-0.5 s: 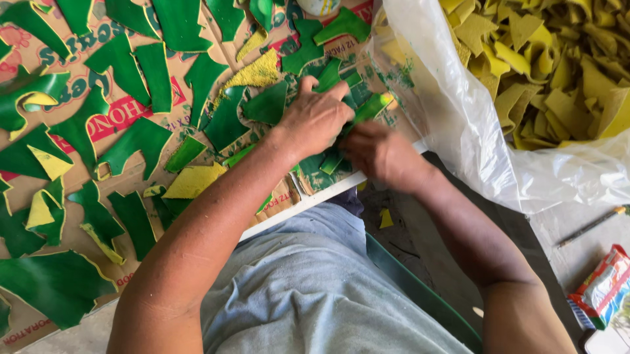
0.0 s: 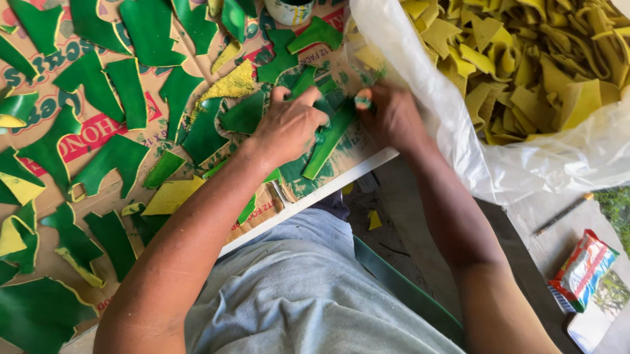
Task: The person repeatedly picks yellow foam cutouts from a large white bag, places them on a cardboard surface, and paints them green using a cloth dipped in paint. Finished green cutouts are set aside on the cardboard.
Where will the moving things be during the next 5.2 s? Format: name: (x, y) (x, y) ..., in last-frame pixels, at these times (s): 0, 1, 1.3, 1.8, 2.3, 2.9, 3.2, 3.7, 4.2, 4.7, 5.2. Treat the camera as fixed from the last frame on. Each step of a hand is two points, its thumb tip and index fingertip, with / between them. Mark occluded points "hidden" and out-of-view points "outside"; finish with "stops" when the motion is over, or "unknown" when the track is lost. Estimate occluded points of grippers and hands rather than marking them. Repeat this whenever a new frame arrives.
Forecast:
small green paint-soaked cloth: (363, 101) (363, 98) (341, 136) (362, 146) (319, 148) (362, 106) (328, 154) (340, 155) (309, 168) (359, 109) (359, 104)
left hand: (310, 134)/(317, 132) (309, 135)/(318, 123) (308, 134)/(317, 132) (292, 145)/(306, 114) (296, 177)/(293, 140) (293, 186)/(293, 148) (290, 183)/(293, 153) (295, 187)/(289, 160) (294, 181)/(286, 146) stops
right hand: (354, 117)/(357, 111) (363, 110)/(363, 99) (350, 138)/(346, 127) (358, 158)/(355, 147) (325, 141)/(321, 134) (365, 106)/(367, 97) (325, 152)/(321, 140) (341, 163)/(338, 154) (323, 173)/(309, 164) (360, 116)/(355, 110) (356, 108)/(357, 103)

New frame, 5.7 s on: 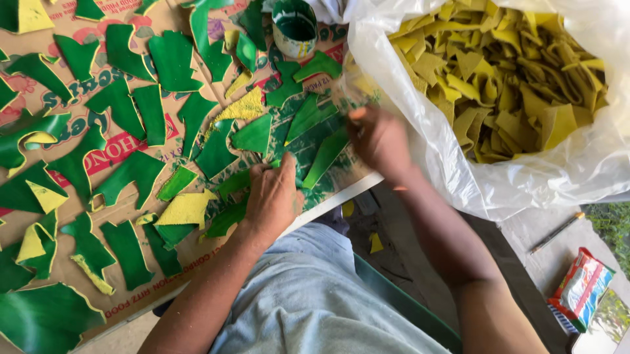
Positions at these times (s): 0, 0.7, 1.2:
small green paint-soaked cloth: (351, 123) (324, 154) (322, 197)
left hand: (296, 184)/(294, 160) (295, 189)/(290, 170) (281, 188)/(283, 169)
right hand: (347, 124)/(347, 120) (325, 154)/(322, 144) (331, 199)/(322, 194)

